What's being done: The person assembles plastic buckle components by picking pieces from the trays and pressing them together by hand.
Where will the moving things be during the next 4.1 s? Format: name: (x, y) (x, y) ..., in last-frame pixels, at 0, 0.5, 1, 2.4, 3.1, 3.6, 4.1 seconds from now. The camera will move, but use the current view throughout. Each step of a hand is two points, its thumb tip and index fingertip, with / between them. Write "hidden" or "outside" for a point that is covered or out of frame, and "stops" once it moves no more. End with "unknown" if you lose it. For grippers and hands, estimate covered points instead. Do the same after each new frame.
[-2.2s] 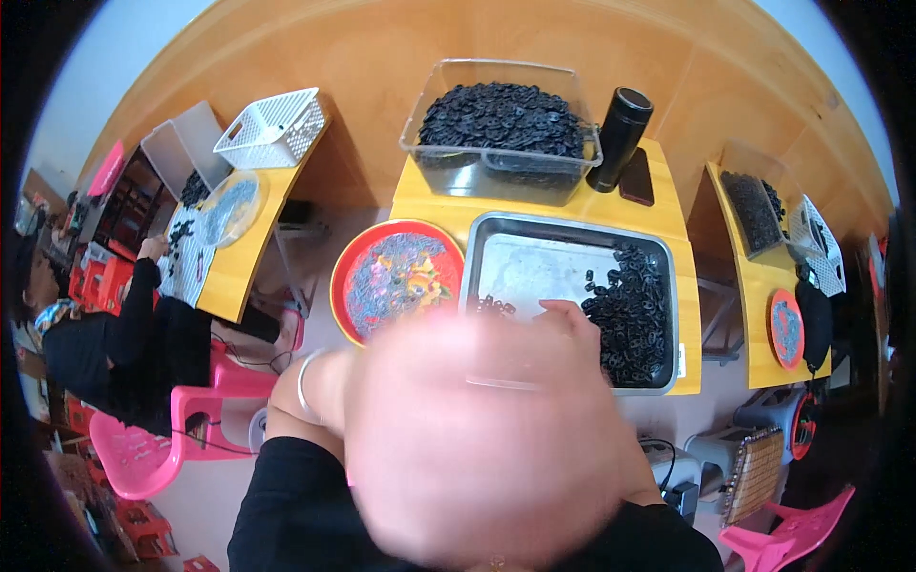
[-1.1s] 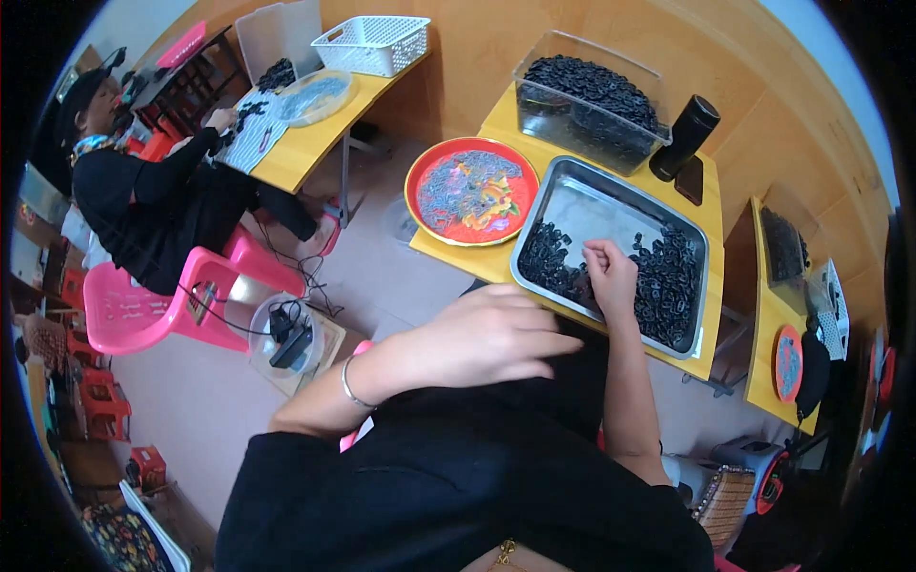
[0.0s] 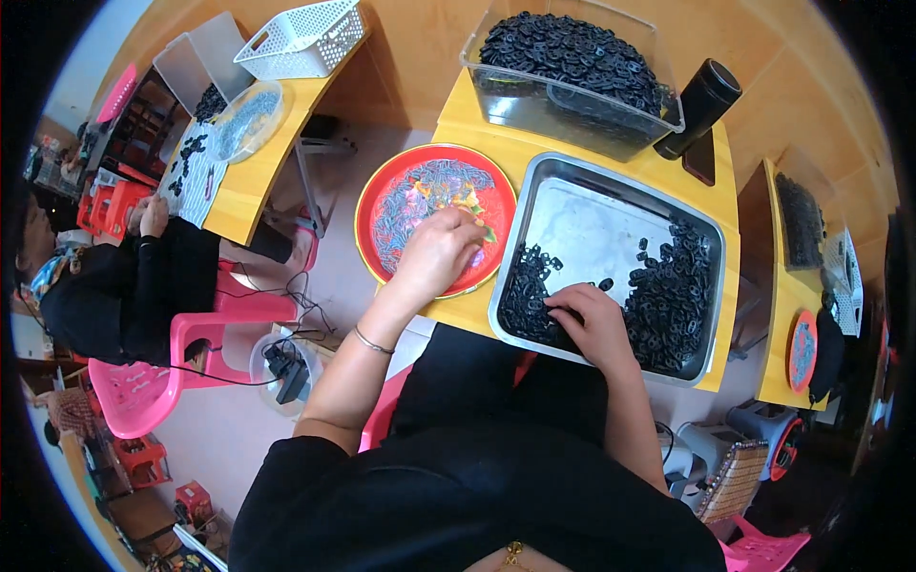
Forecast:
small black buckle insert: hidden hidden (558, 263) (581, 280) stops
left hand: (478, 242)/(486, 227) (491, 241)/(489, 238) (514, 234)/(511, 229) (574, 276)/(576, 265) (573, 279)/(572, 268) (576, 274)/(577, 258) (575, 279)/(575, 273)
right hand: (562, 311)/(558, 299) (567, 304)/(566, 291) (568, 269)/(565, 256) (588, 286)/(590, 275) (586, 288)/(590, 278) (587, 286)/(594, 266) (587, 287)/(590, 269)

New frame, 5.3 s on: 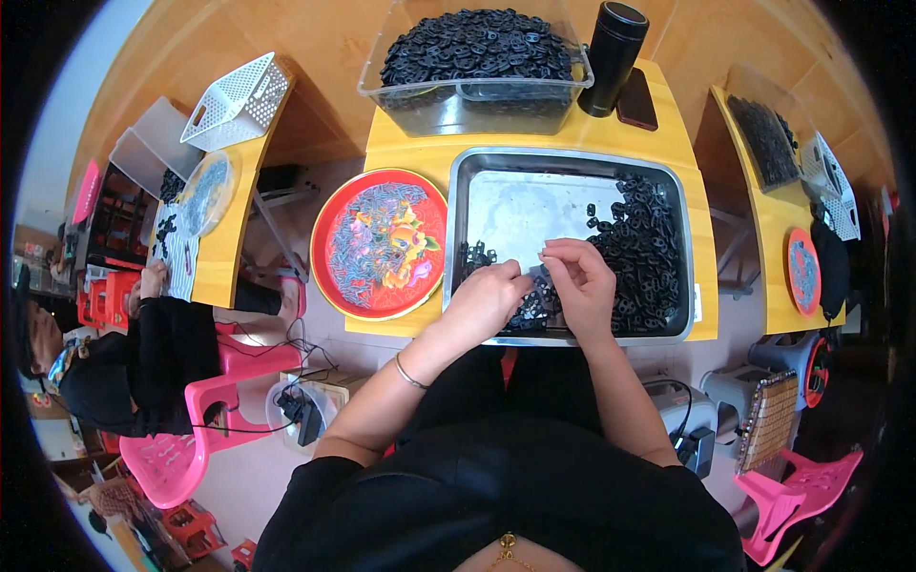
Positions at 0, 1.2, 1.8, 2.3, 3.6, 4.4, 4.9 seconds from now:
left hand: (522, 298)/(526, 286) (523, 278)/(532, 269) (488, 302)/(498, 289) (524, 277)/(526, 270) (511, 254)/(510, 246) (517, 263)/(518, 251) (520, 267)/(525, 255)
right hand: (553, 256)/(553, 244) (553, 257)/(556, 243) (552, 257)/(553, 244) (553, 260)/(554, 246) (540, 272)/(542, 260) (540, 271)/(539, 257) (540, 271)/(545, 264)

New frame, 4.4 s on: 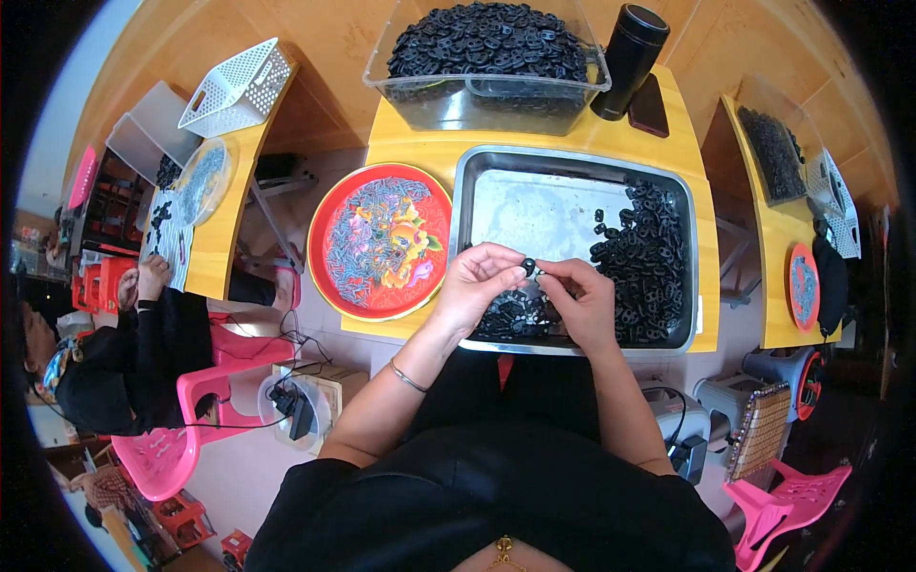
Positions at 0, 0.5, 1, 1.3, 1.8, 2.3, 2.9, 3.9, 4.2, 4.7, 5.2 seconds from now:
black oval buckle frame: (528, 266) (532, 271) (534, 273) (537, 289) (538, 300) (536, 297) (534, 303) (535, 295) (537, 295) (535, 296) hidden
left hand: (522, 268)/(523, 256) (525, 272)/(529, 260) (526, 272)/(532, 262) (526, 275)/(517, 263) (532, 285)/(520, 270) (529, 283)/(516, 269) (528, 290)/(523, 270) (529, 281)/(523, 264) (528, 279)/(523, 262) (529, 279)/(527, 262) (473, 39)/(469, 32)
right hand: (545, 277)/(544, 262) (544, 277)/(549, 270) (542, 281)/(547, 270) (536, 299)/(538, 268) (538, 310)/(542, 288) (535, 307)/(542, 287) (531, 312)/(542, 292) (540, 304)/(543, 284) (538, 306)/(540, 279) (537, 303)/(541, 284) (553, 271)/(567, 231)

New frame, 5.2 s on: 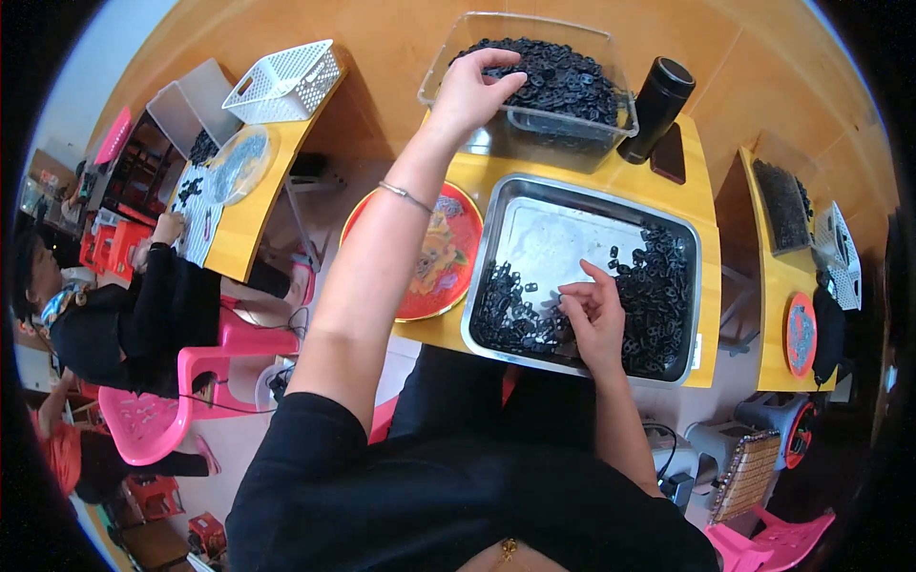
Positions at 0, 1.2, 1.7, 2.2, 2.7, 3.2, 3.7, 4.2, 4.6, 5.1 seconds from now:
left hand: (526, 77)/(522, 70) (441, 277)/(434, 274) (434, 278)/(433, 273) (421, 247)/(417, 248) (534, 287)/(542, 281) (544, 290)/(551, 283) (546, 295)/(549, 280) (547, 299)/(547, 277) (547, 294)/(548, 292) (547, 297)/(550, 291)
right hand: (570, 297)/(586, 262) (568, 300)/(567, 284) (569, 299)/(567, 287) (569, 300)/(566, 290) (570, 309)/(569, 299) (566, 299)/(566, 284) (560, 302)/(561, 291) stops

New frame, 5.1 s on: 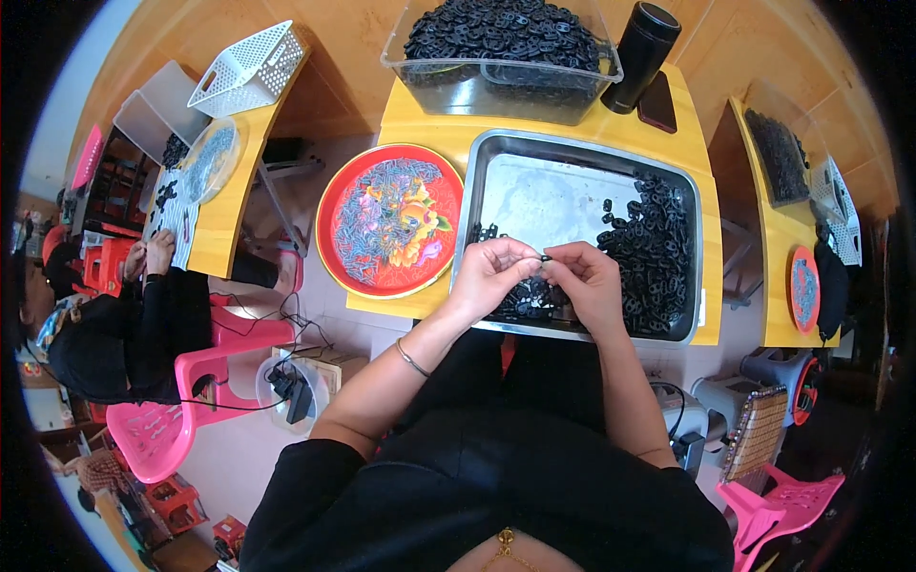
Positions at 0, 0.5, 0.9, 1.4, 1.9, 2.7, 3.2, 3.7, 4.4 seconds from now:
small black buckle insert: (544, 257) (545, 258) (544, 258) (554, 254) (555, 250) (559, 246) (563, 244) (586, 231) (649, 234)
left hand: (538, 259)/(540, 252) (536, 254)/(537, 256) (537, 258)/(539, 254) (518, 273)/(525, 257) (516, 290)/(521, 277) (500, 275)/(507, 255) (499, 250)/(506, 232) (509, 232)/(514, 214) (571, 252)/(576, 234)
right hand: (551, 261)/(552, 250) (554, 260)/(553, 245) (553, 262)/(548, 246) (558, 254)/(561, 242) (560, 252)/(562, 243) (563, 249)/(562, 237) (565, 247)/(564, 235) (590, 235)/(592, 221) (656, 237)/(661, 222)

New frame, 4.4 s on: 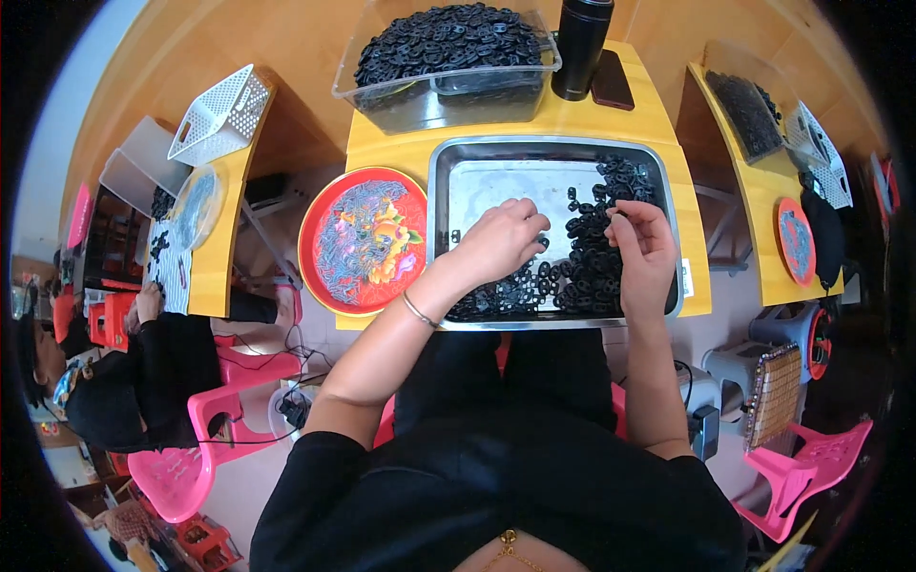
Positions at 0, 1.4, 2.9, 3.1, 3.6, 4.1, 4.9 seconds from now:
small black buckle insert: (613, 213) (531, 246) (526, 252) (523, 253) (521, 254) (522, 255) hidden
black oval buckle frame: (542, 240) (514, 251) (511, 250) (515, 253) (517, 253) (519, 255) (520, 263)
left hand: (543, 245)/(545, 227) (507, 242)/(509, 233) (508, 251)/(511, 236) (510, 253)/(513, 239) stops
right hand: (620, 215)/(622, 199) (535, 249)/(533, 237) (530, 256)/(529, 243) (528, 258)/(529, 246) (529, 260)/(532, 250) (529, 260)/(533, 253) (527, 274)/(525, 250)

